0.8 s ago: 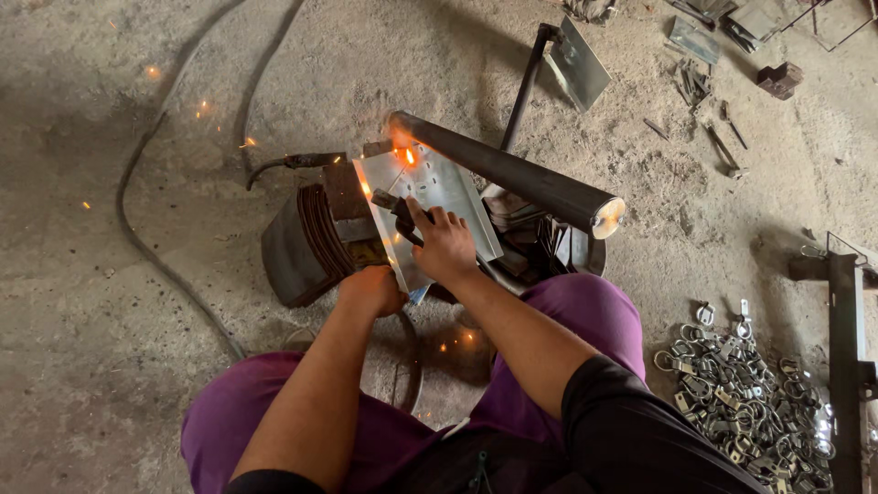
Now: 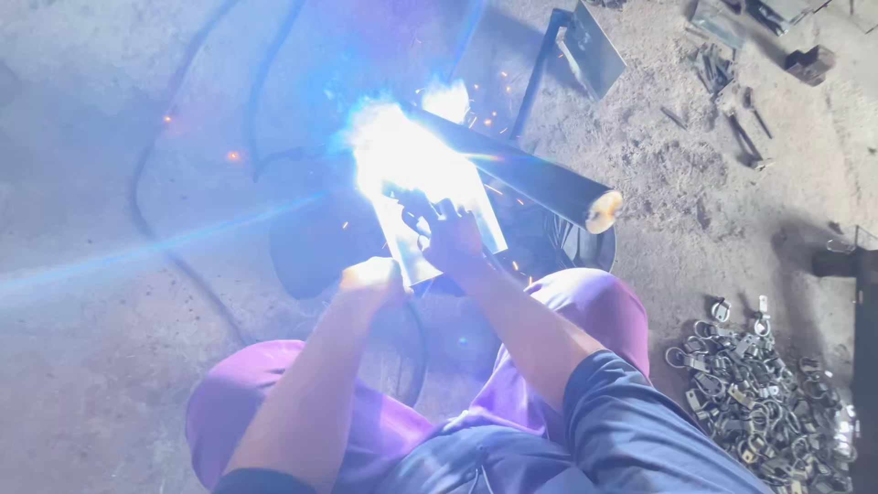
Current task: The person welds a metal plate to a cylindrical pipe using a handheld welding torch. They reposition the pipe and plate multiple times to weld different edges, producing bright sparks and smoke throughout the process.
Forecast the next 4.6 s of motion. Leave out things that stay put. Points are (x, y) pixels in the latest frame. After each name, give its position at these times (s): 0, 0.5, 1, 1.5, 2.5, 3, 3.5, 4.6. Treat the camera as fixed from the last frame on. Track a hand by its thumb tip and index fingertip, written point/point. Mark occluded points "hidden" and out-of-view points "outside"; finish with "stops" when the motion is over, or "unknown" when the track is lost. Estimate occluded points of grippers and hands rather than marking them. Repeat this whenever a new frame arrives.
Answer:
steel pipe with attached metal plate: (480, 154) (456, 167) (388, 81) (325, 163) (306, 185) (296, 185) stops
black welding electrode holder: (418, 213) (443, 235) (564, 176) (480, 189) (460, 190) (461, 190) (460, 187) (458, 183)
left hand: (412, 292)/(391, 284) (464, 207)/(492, 156) outside (330, 159)/(311, 141) (325, 193)/(307, 170) (312, 194)/(295, 170) (322, 193)/(302, 169) (322, 190)/(303, 166)
right hand: (423, 239)/(416, 192) (436, 253)/(455, 206) (541, 189)/(562, 170) (458, 224)/(493, 175) (437, 217)/(468, 180) (439, 214)/(468, 182) stops

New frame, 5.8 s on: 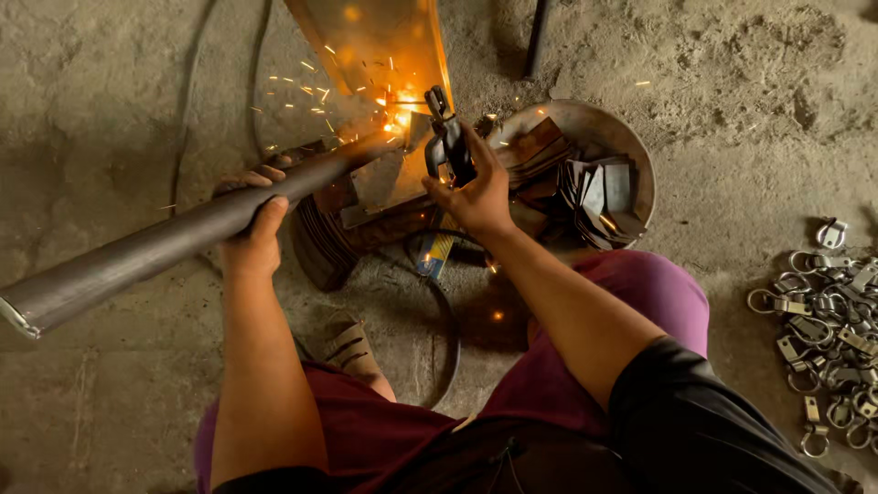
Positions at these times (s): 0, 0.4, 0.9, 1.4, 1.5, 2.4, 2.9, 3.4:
steel pipe with attached metal plate: (258, 202) (257, 206) (261, 210) (269, 206) (270, 204) (258, 198) (256, 182) (250, 166)
black welding electrode holder: (450, 140) (451, 142) (445, 147) (443, 146) (444, 147) (446, 158) (446, 164) (449, 167)
left hand: (284, 199)/(257, 181) (294, 201)/(269, 188) (306, 200)/(282, 184) (313, 195)/(286, 180) (313, 193)/(285, 178) (316, 175)/(297, 160) (318, 159)/(298, 146) (316, 145)/(291, 134)
right hand: (428, 183)/(459, 126) (436, 186)/(464, 126) (432, 188)/(448, 132) (432, 188)/(442, 135) (432, 188)/(439, 134) (431, 192)/(436, 139) (433, 198)/(453, 142) (437, 201)/(458, 150)

